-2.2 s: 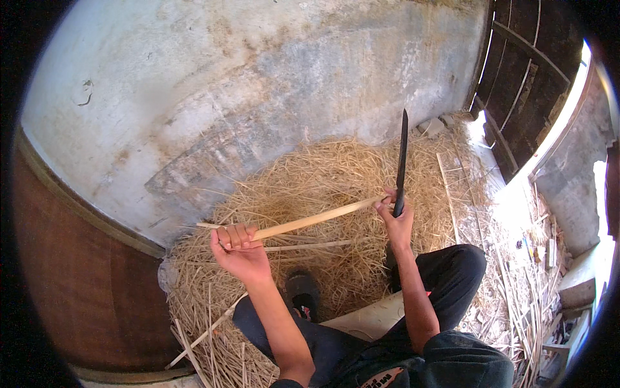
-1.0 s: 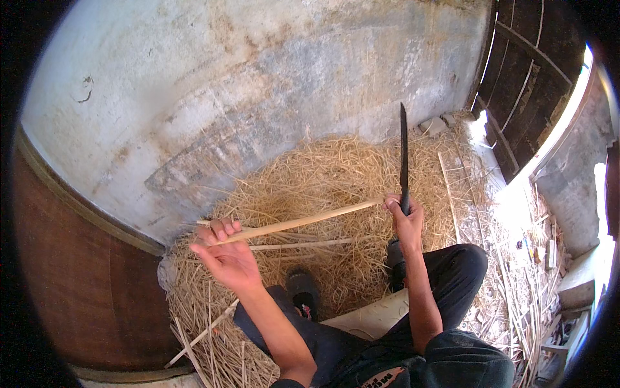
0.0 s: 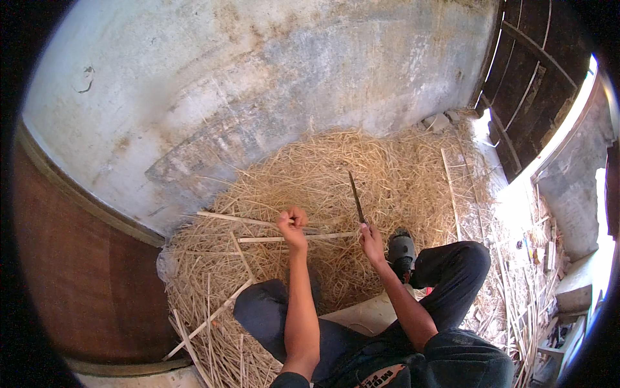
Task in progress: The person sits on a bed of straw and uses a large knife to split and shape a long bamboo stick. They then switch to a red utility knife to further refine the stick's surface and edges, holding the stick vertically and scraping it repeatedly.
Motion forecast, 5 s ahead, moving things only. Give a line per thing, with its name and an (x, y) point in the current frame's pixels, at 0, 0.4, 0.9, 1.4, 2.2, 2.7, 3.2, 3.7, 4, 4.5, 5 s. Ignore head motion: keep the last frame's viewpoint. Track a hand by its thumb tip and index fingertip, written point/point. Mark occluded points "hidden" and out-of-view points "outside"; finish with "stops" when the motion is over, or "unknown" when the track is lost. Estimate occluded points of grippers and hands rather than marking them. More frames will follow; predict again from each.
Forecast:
long bamboo stick: (315, 224) (322, 229) (329, 230) (334, 233) (324, 218) (319, 217) (316, 216) (332, 230) (323, 231) stops
large black knife: (357, 203) (361, 209) (352, 231) (354, 220) (343, 215) (349, 217) (354, 206) (368, 212) (354, 219) (352, 248) (352, 246)
left hand: (280, 211)/(292, 224) (295, 213)/(302, 226) (305, 213)/(311, 226) (316, 217)/(319, 231) (291, 210)/(301, 225) (276, 217)/(288, 228) (273, 218)/(288, 232) (303, 214)/(308, 228) (302, 215)/(306, 228) (308, 218)/(313, 231) (303, 218)/(307, 231)
right hand: (364, 223)/(363, 232) (367, 230)/(366, 237) (359, 247)/(362, 254) (352, 245)/(356, 242) (350, 236)/(353, 242) (356, 243)/(360, 245) (359, 230)/(356, 238) (362, 234)/(364, 241) (358, 239)/(360, 244) (352, 258)/(359, 258) (353, 255)/(356, 259)

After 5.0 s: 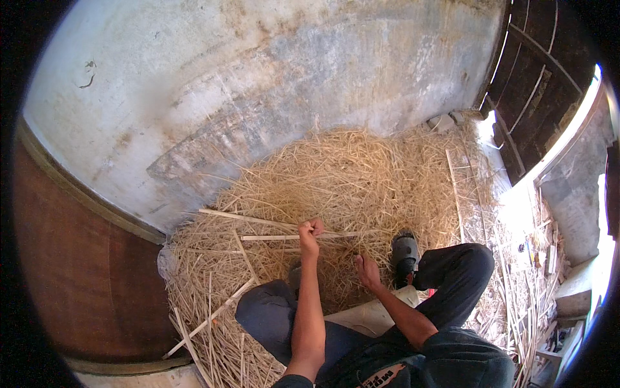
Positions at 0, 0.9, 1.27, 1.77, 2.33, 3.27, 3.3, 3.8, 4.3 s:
long bamboo stick: (331, 234) (336, 231) (327, 224) (329, 223) (325, 221) (356, 230) (357, 233) (375, 216) (383, 226)
large black knife: (356, 246) (354, 244) (340, 226) (349, 216) (355, 205) (431, 130) (433, 130) (456, 124) (430, 111)
left hand: (308, 219)/(311, 231) (313, 215)/(314, 230) (301, 219)/(302, 234) (294, 227)/(297, 237) (287, 237)/(293, 248) (330, 266)/(333, 246) (341, 268)/(343, 249) (350, 285)/(359, 285) (354, 291)/(362, 291)
right hand: (357, 256)/(359, 259) (360, 262)/(361, 268) (348, 248)/(353, 249) (353, 238)/(358, 238) (362, 223)/(357, 233) (396, 165)/(405, 173) (394, 166)/(405, 175) (424, 193)/(435, 193) (416, 178)/(430, 178)

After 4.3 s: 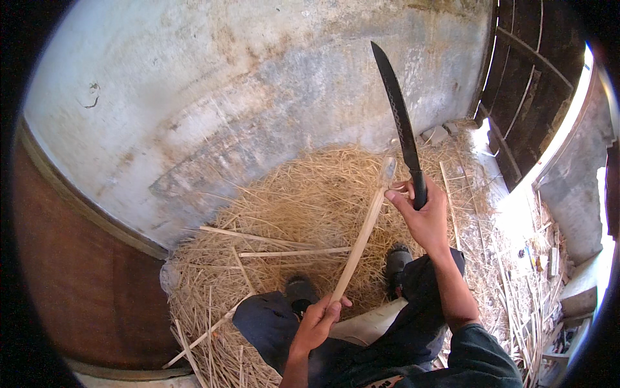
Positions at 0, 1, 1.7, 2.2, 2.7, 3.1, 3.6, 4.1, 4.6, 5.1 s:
long bamboo stick: (362, 240) (359, 244) (359, 243) (358, 246) (360, 246) (359, 244) (339, 265) (338, 274) (309, 249) (340, 253)
large black knife: (403, 126) (426, 130) (394, 146) (380, 152) (399, 152) (389, 154) (352, 191) (348, 204) (369, 157) (326, 243)
left hand: (338, 302)/(347, 303) (334, 306)/(347, 313) (331, 303)/(339, 308) (325, 304)/(331, 307) (329, 306)/(332, 306) (329, 304)/(331, 304) (301, 314)/(305, 316) (297, 321)/(300, 327) (291, 306)/(298, 318) (325, 298)/(330, 314)
right hand: (392, 193)/(406, 192) (400, 188)/(415, 190) (390, 205)/(400, 196) (387, 208)/(396, 204) (390, 205)/(398, 189) (387, 204)/(389, 205) (384, 228)/(393, 226) (388, 239)/(391, 236) (396, 206)/(400, 188) (372, 248)/(380, 236)

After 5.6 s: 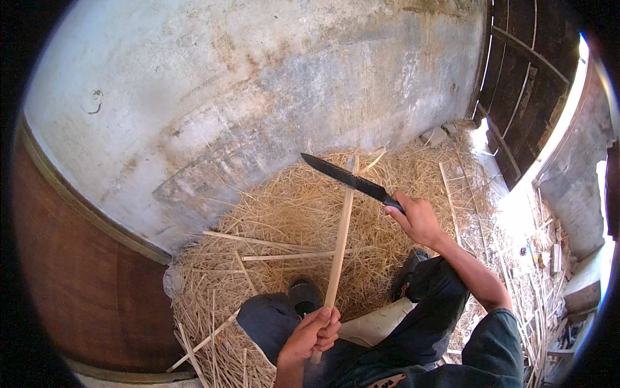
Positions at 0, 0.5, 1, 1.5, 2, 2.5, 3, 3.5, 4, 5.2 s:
long bamboo stick: (339, 252) (339, 251) (347, 260) (345, 254) (340, 253) (345, 249) (349, 247) (350, 245) (348, 247) (340, 255)
large black knife: (353, 180) (342, 184) (333, 222) (326, 235) (340, 183) (336, 176) (333, 178) (327, 180) (307, 236) (386, 138)
left hand: (324, 305)/(331, 323) (328, 308)/(330, 329) (335, 304)/(337, 324) (337, 300)/(341, 317) (331, 303)/(335, 321) (333, 311)/(340, 330) (338, 308)/(340, 327) (339, 305)/(342, 323) (340, 300)/(343, 319) (330, 334)/(330, 350)
right hand: (386, 210)/(396, 205) (382, 217)/(392, 208) (376, 241)/(382, 228) (373, 245)/(381, 232) (388, 206)/(396, 199) (383, 206)/(390, 205) (382, 209)/(392, 201) (379, 216)/(386, 209) (377, 234)/(385, 222) (422, 164)/(430, 168)

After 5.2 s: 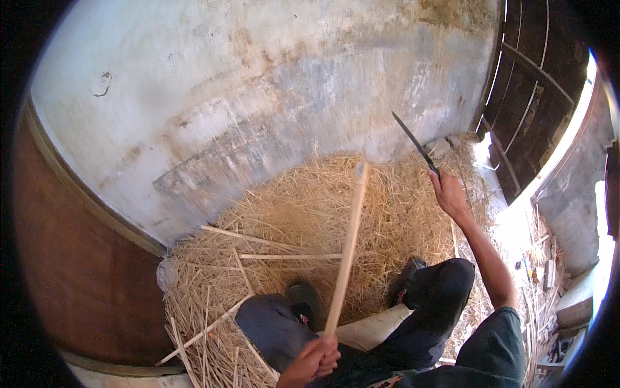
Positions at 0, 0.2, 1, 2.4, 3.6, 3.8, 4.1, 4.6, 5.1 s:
long bamboo stick: (347, 258) (348, 254) (334, 237) (331, 193) (369, 185) (389, 188) (384, 197) (383, 188) (378, 197)
large black knife: (418, 145) (422, 155) (422, 211) (380, 243) stops
red utility knife: hidden hidden hidden hidden (438, 173) (421, 171) (414, 187) (378, 250) (385, 231)
left hand: (332, 336)/(330, 352) (330, 323)/(331, 341) (320, 308)/(325, 327) (318, 267)/(348, 267) (336, 280)/(346, 268) (346, 287)/(353, 276) (350, 283)/(352, 273) (356, 277)/(358, 268) (355, 283)/(354, 271)
right hand: (431, 174)/(438, 179) (425, 181)/(427, 192) (407, 215)/(408, 226) (419, 304)/(422, 304) (426, 180)/(427, 178) (391, 185)/(413, 179) (388, 195)/(401, 192) (374, 261)/(378, 245) (380, 242)/(386, 226)

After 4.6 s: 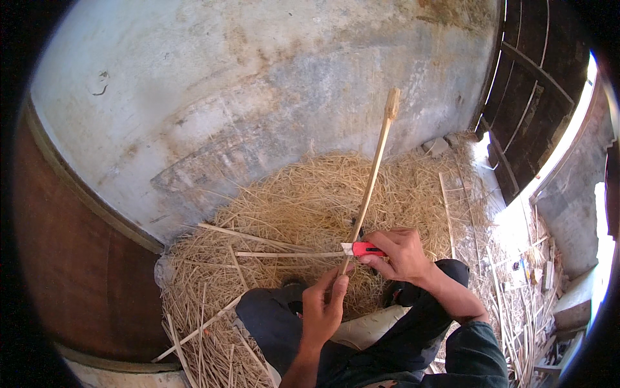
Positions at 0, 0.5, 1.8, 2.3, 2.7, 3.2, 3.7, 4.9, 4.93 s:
long bamboo stick: (371, 187) (366, 196) (365, 230) (363, 227) (373, 226) (356, 210) (353, 204) (359, 244) (359, 244)
red utility knife: (366, 249) (373, 230) (398, 186) (401, 184) (403, 183) (367, 238) (362, 242) (393, 198) (393, 197)
left hand: (344, 276)/(347, 267) (342, 283)/(342, 270) (337, 304)/(343, 298) (335, 302)/(332, 294) (339, 301)/(349, 301) (338, 287)/(348, 298) (337, 281)/(344, 299) (334, 310)/(347, 310) (335, 307)/(347, 304)
right hand: (361, 261)/(366, 244) (368, 241)/(374, 225) (391, 188)/(396, 179) (398, 188)/(406, 182) (400, 189)/(396, 187) (364, 247)/(367, 231) (360, 250)/(362, 235) (384, 202)/(383, 196) (384, 202)/(384, 196)

